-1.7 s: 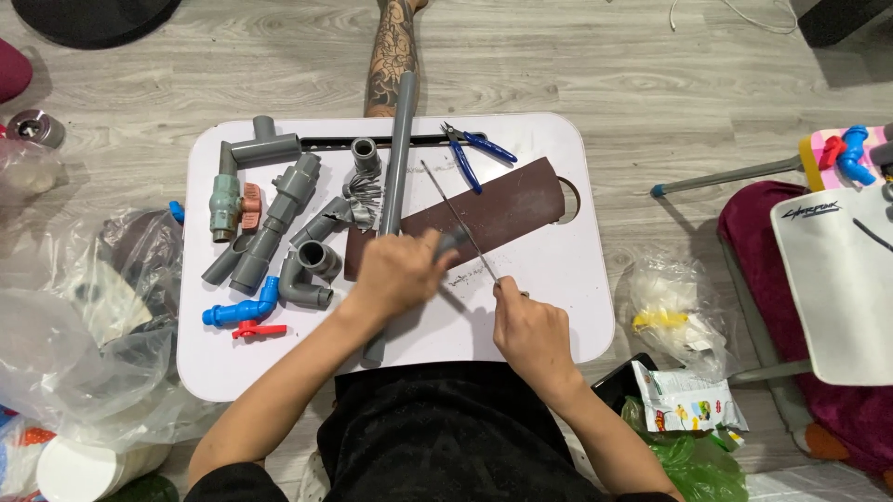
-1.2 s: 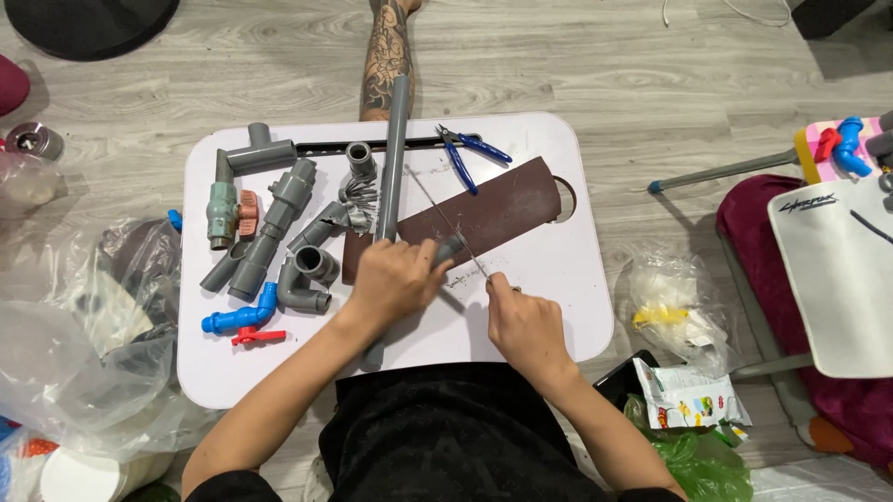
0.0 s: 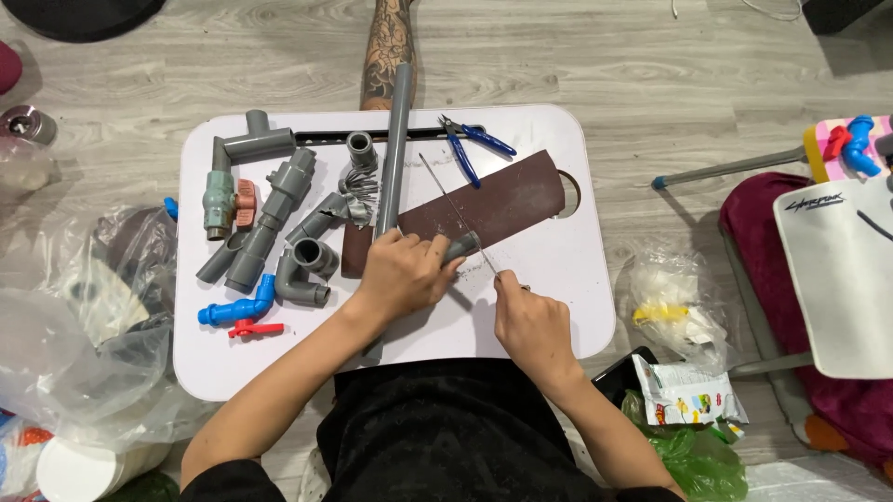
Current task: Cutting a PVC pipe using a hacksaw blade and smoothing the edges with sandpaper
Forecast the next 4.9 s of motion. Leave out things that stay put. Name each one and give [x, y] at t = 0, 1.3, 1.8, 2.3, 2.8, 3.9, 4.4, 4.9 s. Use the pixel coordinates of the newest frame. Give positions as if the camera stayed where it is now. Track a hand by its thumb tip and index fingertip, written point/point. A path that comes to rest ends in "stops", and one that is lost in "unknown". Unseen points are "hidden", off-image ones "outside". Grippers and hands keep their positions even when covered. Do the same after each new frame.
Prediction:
short gray PVC pipe: [449, 251] [427, 242] [413, 225] [405, 216] [418, 224] [423, 230] stops
hacksaw blade: [466, 226] [456, 231] [457, 231] [455, 231] [459, 225] [433, 165] [455, 170] [451, 169]
left hand: [455, 257]/[436, 249] [438, 247]/[413, 245] [430, 235]/[405, 233] [428, 231]/[404, 229] [435, 234]/[414, 233] [436, 238]/[416, 231] [442, 236]/[428, 220] [444, 237]/[434, 215]
right hand: [507, 283]/[500, 286] [502, 287]/[497, 289] [502, 286]/[497, 291] [501, 285]/[497, 290] [500, 285]/[495, 290] [472, 211]/[475, 219] [480, 189]/[483, 195] [470, 196]/[479, 182]

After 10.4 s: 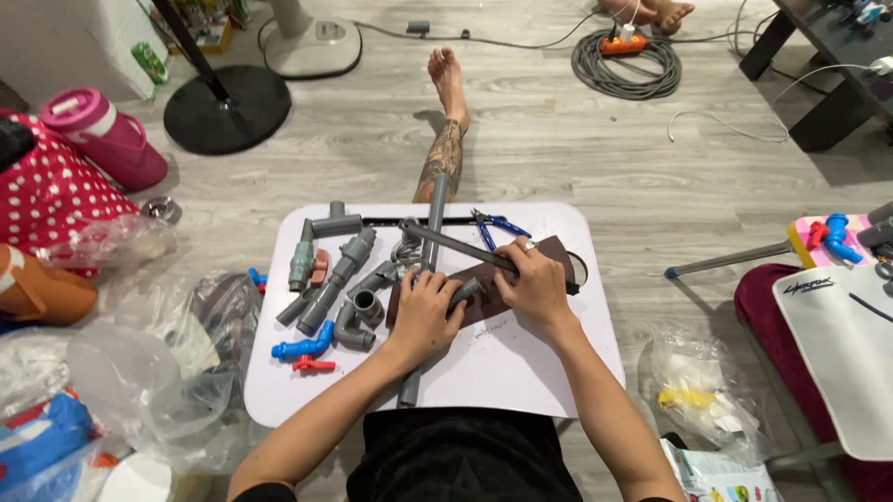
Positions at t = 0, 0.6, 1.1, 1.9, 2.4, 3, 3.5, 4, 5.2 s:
short gray PVC pipe: [456, 296] [450, 298] [450, 302] [438, 283] [429, 278] [414, 267] [429, 276] [429, 278] [443, 285]
hacksaw blade: [486, 257] [491, 255] [492, 244] [482, 255] [468, 270] stops
left hand: [464, 302]/[460, 284] [463, 303]/[456, 286] [460, 305]/[454, 290] [452, 283]/[447, 265] [443, 279]/[432, 262] [431, 273]/[417, 263] [441, 281]/[425, 270] [437, 281]/[421, 269] [448, 287]/[434, 275]
right hand: [497, 269]/[497, 257] [511, 266]/[508, 260] [507, 263]/[508, 250] [499, 277]/[507, 281] [486, 281]/[492, 290] stops

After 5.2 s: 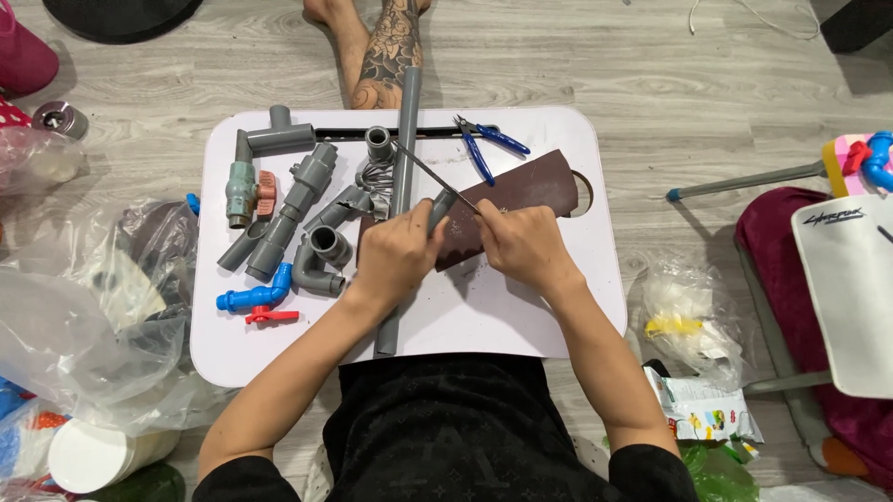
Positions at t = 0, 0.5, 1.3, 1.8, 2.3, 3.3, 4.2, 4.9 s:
short gray PVC pipe: [434, 213] [442, 219] [441, 221] [416, 198] [414, 203] [434, 217] [433, 218] [420, 205]

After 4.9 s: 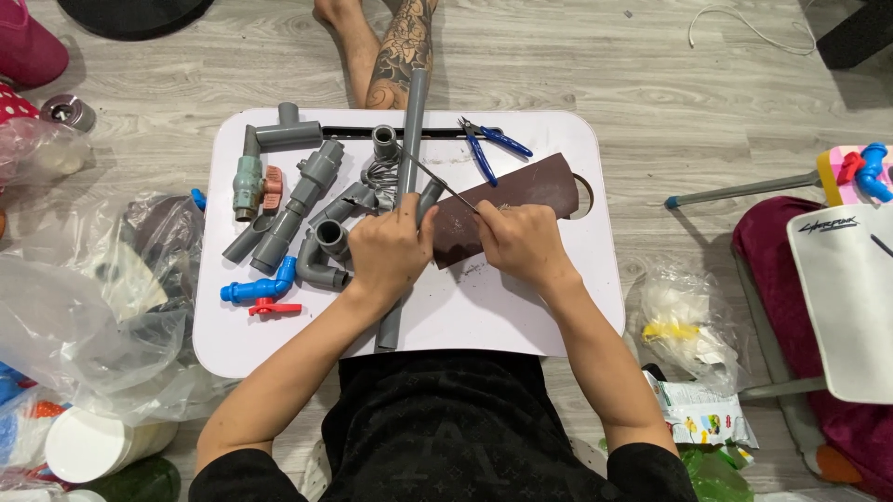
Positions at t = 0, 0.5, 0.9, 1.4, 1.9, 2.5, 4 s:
short gray PVC pipe: [423, 204] [421, 205] [443, 221] [443, 221] [437, 221] [445, 226] [445, 226]
left hand: [436, 211]/[415, 202] [436, 214]/[415, 201] [455, 230]/[435, 213] [454, 230]/[435, 214] [451, 226]/[430, 217] [456, 234]/[441, 216] [456, 234]/[440, 216]

